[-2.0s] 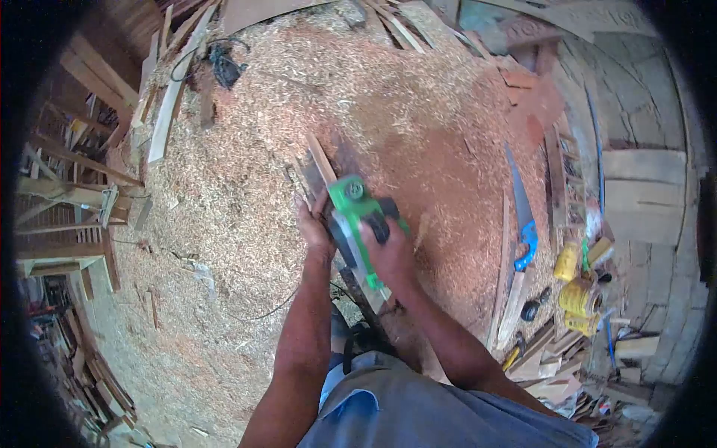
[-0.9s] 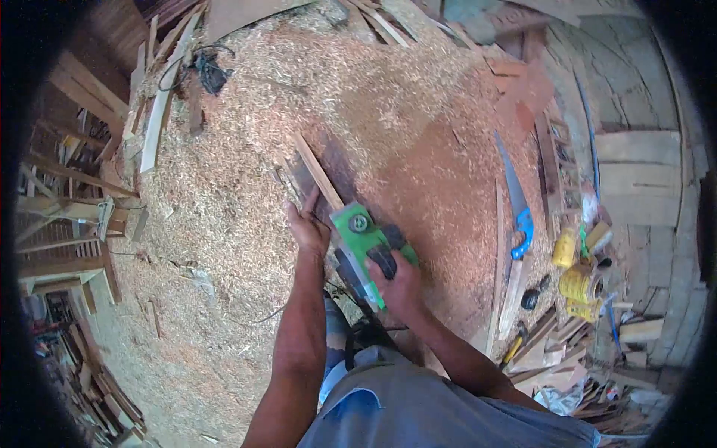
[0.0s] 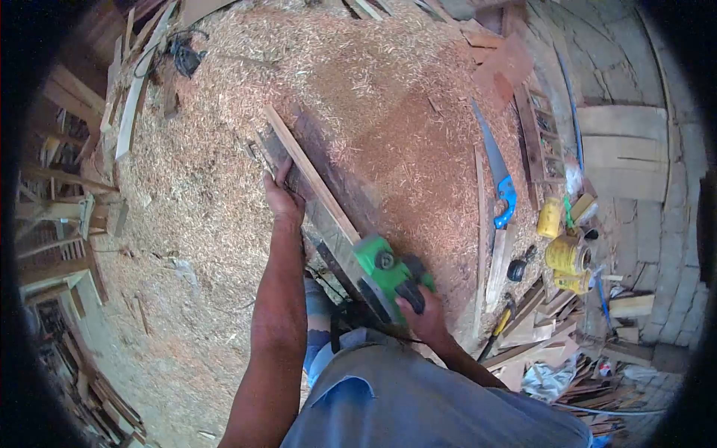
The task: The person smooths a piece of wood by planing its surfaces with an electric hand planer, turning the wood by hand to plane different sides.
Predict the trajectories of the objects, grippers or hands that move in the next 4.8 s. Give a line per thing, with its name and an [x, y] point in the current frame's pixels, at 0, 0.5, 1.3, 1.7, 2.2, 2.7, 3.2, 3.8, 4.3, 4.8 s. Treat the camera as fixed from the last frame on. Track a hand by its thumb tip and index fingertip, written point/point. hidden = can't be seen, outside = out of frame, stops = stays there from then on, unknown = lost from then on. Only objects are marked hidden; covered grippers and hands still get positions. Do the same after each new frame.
green electric hand planer: [390, 280] [315, 171] [396, 287] [344, 208] [278, 120] [391, 278] [304, 153] [382, 231] [464, 370] [463, 366]
narrow wooden board: [322, 190] [311, 179] [323, 192] [311, 175] [330, 200] [322, 191] [320, 185] [314, 179] [339, 226] [349, 228]
left hand: [266, 172]/[293, 156] [263, 172]/[292, 158] [266, 171]/[293, 155] [265, 173]/[295, 159] [264, 175]/[293, 161] [267, 171]/[296, 157] [262, 174]/[294, 162] [317, 186]/[305, 179] [333, 208]/[342, 214] [354, 238]/[338, 240]
right hand: [394, 299]/[405, 282] [312, 170]/[334, 163] [401, 305]/[412, 291] [343, 220]/[361, 209] [261, 94]/[278, 98] [397, 301]/[411, 286] [302, 147]/[317, 143] [393, 223]/[398, 216] [475, 359]/[474, 357] [472, 360]/[470, 359]

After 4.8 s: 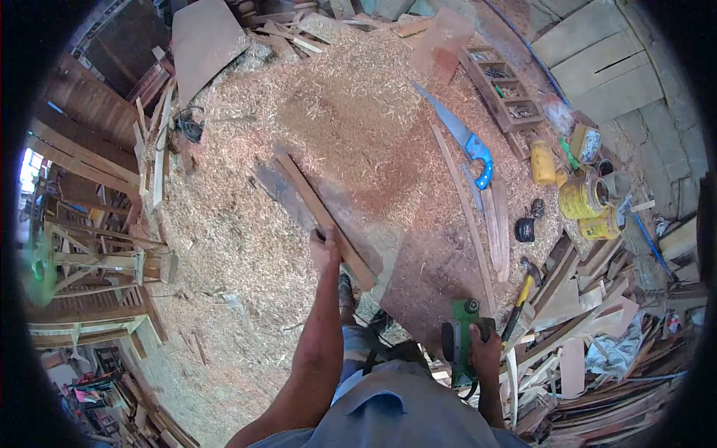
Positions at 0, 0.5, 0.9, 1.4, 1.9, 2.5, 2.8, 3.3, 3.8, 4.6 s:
green electric hand planer: [466, 339] [457, 339] [421, 314] [369, 279] [335, 241] [245, 154] [276, 191] [333, 244] [249, 157] [315, 228]
narrow wooden board: [326, 221] [308, 213] [307, 212] [315, 219] [302, 207] [294, 205] [300, 208] [302, 204] [299, 203] [293, 198]
left hand: [329, 227]/[322, 233] [318, 217]/[293, 213] [316, 212]/[292, 208] [285, 184]/[276, 187] [279, 185]/[280, 183] [255, 202]/[279, 188] [254, 199]/[277, 185] [282, 189]/[283, 185] [260, 205]/[277, 186] [262, 195]/[279, 184]
right hand: [473, 330]/[475, 331] [469, 324]/[466, 331] [429, 312]/[433, 315] [371, 300]/[386, 292] [329, 259]/[350, 250] [234, 142]/[250, 140] [270, 188]/[286, 182] [332, 259]/[350, 250] [239, 143]/[251, 143] [317, 236]/[331, 229]

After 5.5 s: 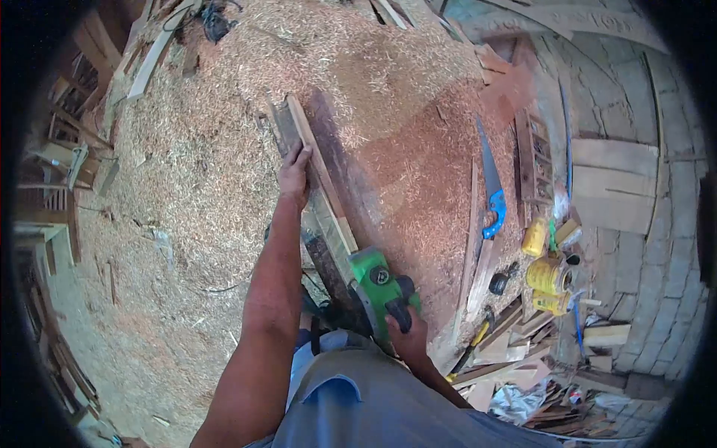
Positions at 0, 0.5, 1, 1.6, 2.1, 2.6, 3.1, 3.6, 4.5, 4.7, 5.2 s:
green electric hand planer: [380, 295] [316, 156] [322, 174] [347, 212] [298, 111] [375, 276] [306, 127] [347, 218] [298, 117] [298, 115] [373, 277]
narrow wooden board: [326, 185] [323, 177] [326, 186] [320, 170] [331, 192] [325, 183] [331, 193] [323, 178] [327, 186] [328, 190] [324, 181]
left hand: [307, 148]/[305, 141] [266, 153]/[299, 142] [266, 157]/[299, 143] [266, 155]/[302, 144] [266, 158]/[296, 146] [272, 153]/[305, 144] [265, 159]/[298, 148] [267, 157]/[301, 145] [263, 161]/[296, 146] [262, 161]/[294, 147] [266, 157]/[300, 144]
right hand: [384, 315]/[395, 307] [319, 149]/[333, 148] [322, 161]/[337, 161] [350, 222]/[363, 219] [294, 85]/[303, 96] [379, 296]/[393, 288] [303, 107]/[319, 112] [348, 224]/[360, 214] [297, 88]/[307, 99] [295, 85]/[305, 99] [380, 303]/[392, 296]

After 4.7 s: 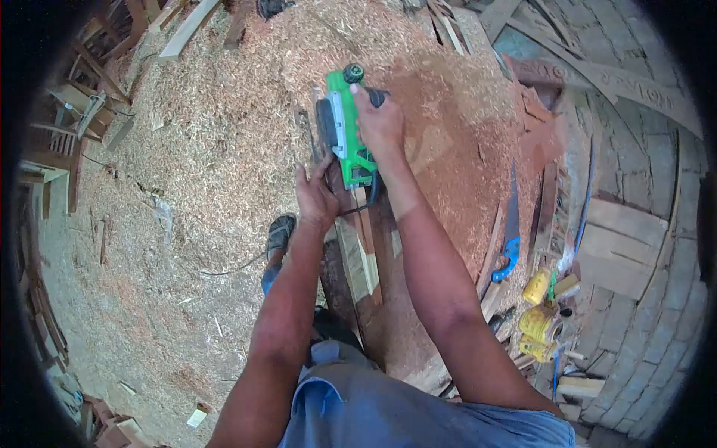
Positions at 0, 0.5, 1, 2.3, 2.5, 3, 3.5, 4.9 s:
green electric hand planer: [350, 125] [389, 307] [354, 142] [355, 142] [347, 105] [394, 315] [372, 203] [359, 150]
narrow wooden board: [361, 211] [358, 200] [361, 212] [362, 212] [360, 200] [359, 202] [355, 193] [363, 223]
right hand: [355, 93]/[360, 109] [392, 334]/[403, 327] [362, 118]/[370, 125] [363, 118]/[370, 127] [351, 68]/[355, 89] [397, 336]/[407, 328] [380, 202]/[390, 203] [367, 134]/[375, 140]

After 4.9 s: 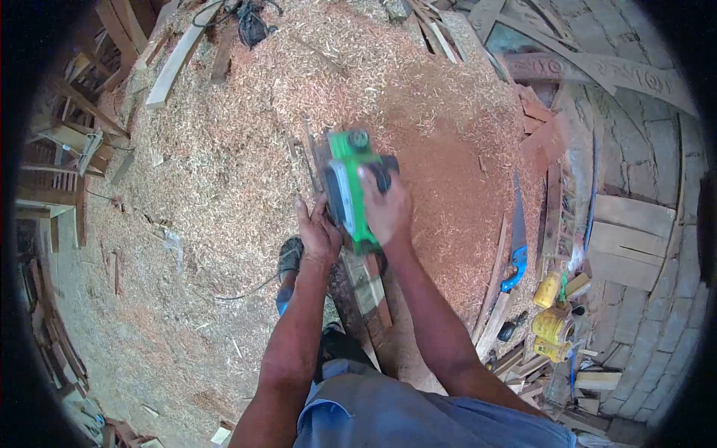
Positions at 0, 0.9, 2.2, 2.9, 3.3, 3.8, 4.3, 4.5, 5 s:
green electric hand planer: [355, 188] [450, 400] [447, 405] [423, 365] [408, 344] [399, 298] [384, 242] [400, 308] [395, 296]
narrow wooden board: [367, 253] [373, 240] [379, 269] [371, 252] [367, 242] [364, 224] [363, 208] stops
left hand: [299, 201]/[336, 189] [378, 231]/[341, 202] [377, 257]/[358, 240] [362, 195]/[337, 176] [359, 186]/[339, 165] [357, 187]/[340, 171] [318, 184]/[342, 176] [349, 172]/[314, 161] [352, 133]/[332, 104]
right hand: [361, 173]/[371, 174] [466, 390]/[459, 390] [462, 399]/[456, 399] [423, 386]/[431, 378] [405, 368]/[418, 359] [399, 319]/[410, 312] [386, 241]/[394, 235] [397, 328]/[410, 318] [393, 325]/[405, 316]

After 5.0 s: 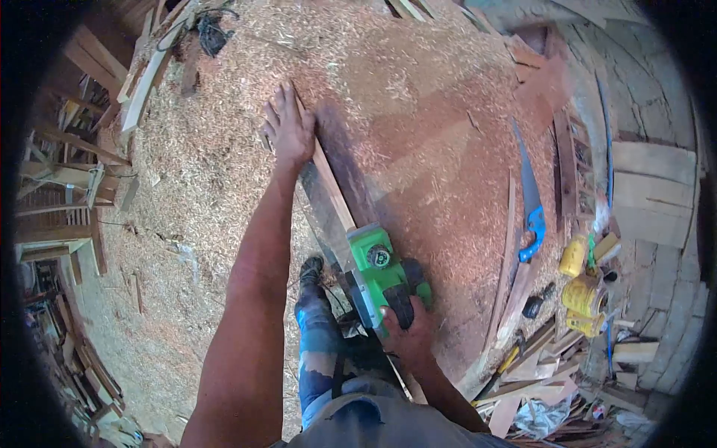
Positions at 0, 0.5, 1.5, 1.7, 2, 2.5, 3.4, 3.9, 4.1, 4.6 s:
green electric hand planer: [383, 278] [339, 185] [288, 85] [344, 184] [438, 357] [420, 349] [372, 259] [324, 150] [316, 118] [400, 329]
narrow wooden board: [329, 185] [305, 135] [305, 135] [313, 156] [348, 228] [363, 240] [338, 181] [341, 212] [341, 212] [357, 235]
left hand: [312, 110]/[286, 87] [264, 73]/[277, 71] [242, 72]/[272, 70] [282, 93]/[266, 94] [336, 187]/[309, 167] [337, 170]/[319, 148] [332, 164]/[327, 142] [273, 221]/[261, 206] [292, 228]/[280, 213] [353, 157]/[334, 130]
right hand: [381, 312]/[399, 301] [335, 207]/[358, 205] [283, 67]/[301, 76] [354, 173]/[366, 179] [449, 355]/[451, 351] [415, 375]/[430, 366] [361, 285]/[385, 279] [313, 137]/[338, 140] [303, 90]/[323, 99] [397, 358]/[413, 349]

